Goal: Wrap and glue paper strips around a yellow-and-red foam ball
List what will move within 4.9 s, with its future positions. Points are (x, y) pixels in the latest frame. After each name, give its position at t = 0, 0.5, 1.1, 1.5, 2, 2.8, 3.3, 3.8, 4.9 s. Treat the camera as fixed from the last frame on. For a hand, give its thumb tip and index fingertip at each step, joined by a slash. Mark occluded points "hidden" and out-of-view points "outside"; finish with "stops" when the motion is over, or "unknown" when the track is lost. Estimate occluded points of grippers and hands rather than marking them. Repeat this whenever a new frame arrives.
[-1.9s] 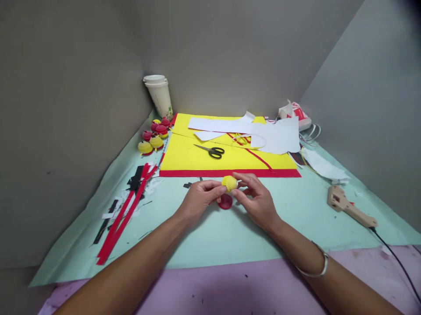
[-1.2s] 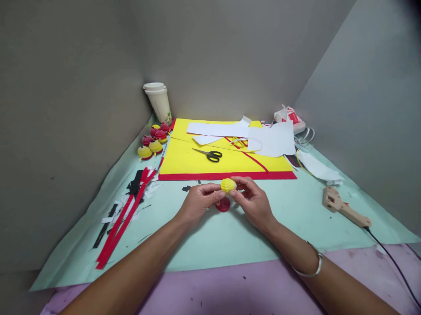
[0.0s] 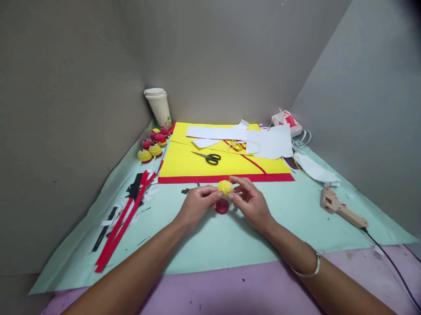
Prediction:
yellow paper half-ball: (225, 187) (226, 189) (226, 188) (227, 188) (227, 187) (256, 191) stops
red paper half-ball: (222, 207) (222, 207) (222, 207) (222, 207) (222, 207) (222, 207) (222, 207) (228, 196) (224, 194)
left hand: (225, 193)/(226, 196) (225, 193)/(224, 199) (226, 193)/(223, 201) (225, 192)/(224, 200) (225, 193)/(225, 199) (213, 183)/(215, 192) (212, 182)/(215, 192) (219, 189)/(224, 190) (226, 198)/(223, 194)
right hand: (228, 195)/(228, 180) (228, 196)/(226, 183) (228, 197)/(227, 181) (228, 196)/(227, 183) (228, 196)/(227, 180) (256, 195)/(257, 188) (228, 212)/(226, 194) (235, 188)/(225, 197) (227, 199)/(225, 193)

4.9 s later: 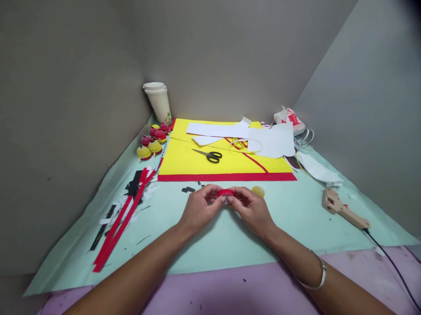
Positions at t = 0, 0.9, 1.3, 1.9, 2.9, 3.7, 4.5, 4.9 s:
left hand: (227, 198)/(225, 193) (226, 197)/(226, 195) (222, 197)/(227, 191) stops

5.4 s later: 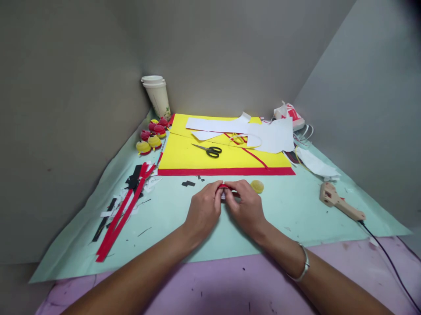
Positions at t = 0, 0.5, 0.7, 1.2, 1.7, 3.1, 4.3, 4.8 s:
left hand: (220, 191)/(225, 184) (219, 191)/(224, 186) (220, 192)/(225, 187) (220, 191)/(223, 185) (219, 193)/(226, 188) (236, 201)/(231, 180) (226, 188)/(222, 177) (215, 200)/(221, 180)

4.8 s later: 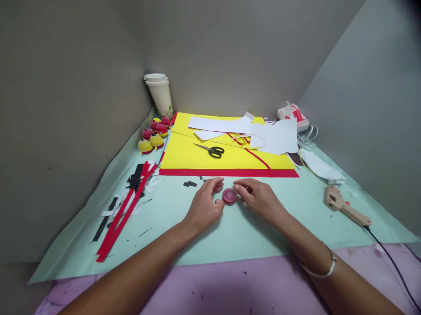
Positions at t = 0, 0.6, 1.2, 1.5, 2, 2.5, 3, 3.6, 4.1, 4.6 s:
yellow paper half-ball: (260, 188) (259, 187) (234, 192) (230, 194) (229, 193) stops
left hand: (216, 201)/(224, 181) (230, 206)/(227, 182) (231, 204)/(227, 182) (232, 202)/(228, 183) (233, 203)/(228, 184) (230, 203)/(228, 183) (229, 203)/(228, 183) (229, 200)/(226, 183) (227, 203)/(226, 182) (207, 181)/(208, 174)
right hand: (237, 187)/(231, 187) (259, 192)/(261, 175) (237, 198)/(233, 175) (232, 200)/(226, 178) (234, 201)/(230, 179) (236, 201)/(230, 180) (235, 202)/(231, 181) (233, 199)/(231, 177) (237, 200)/(236, 177) (248, 189)/(246, 191)

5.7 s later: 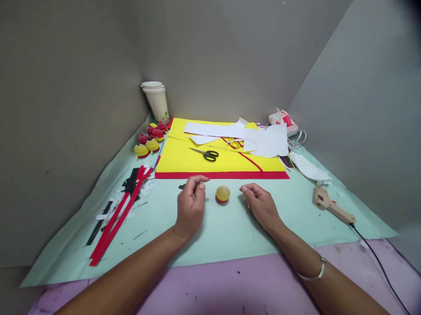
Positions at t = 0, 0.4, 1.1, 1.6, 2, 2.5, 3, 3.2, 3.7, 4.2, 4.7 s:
right hand: (242, 187)/(242, 194) (242, 187)/(243, 197) (239, 189)/(240, 199) (237, 190)/(238, 199) stops

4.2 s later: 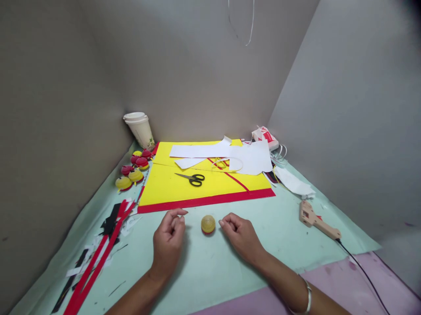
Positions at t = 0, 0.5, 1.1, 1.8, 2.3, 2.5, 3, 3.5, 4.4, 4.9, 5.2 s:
right hand: (222, 222)/(225, 231) (222, 222)/(225, 231) (222, 222)/(226, 231) (221, 223)/(225, 232) (221, 224)/(225, 233) (221, 224)/(225, 233) (234, 205)/(234, 209) (247, 189)/(247, 188) stops

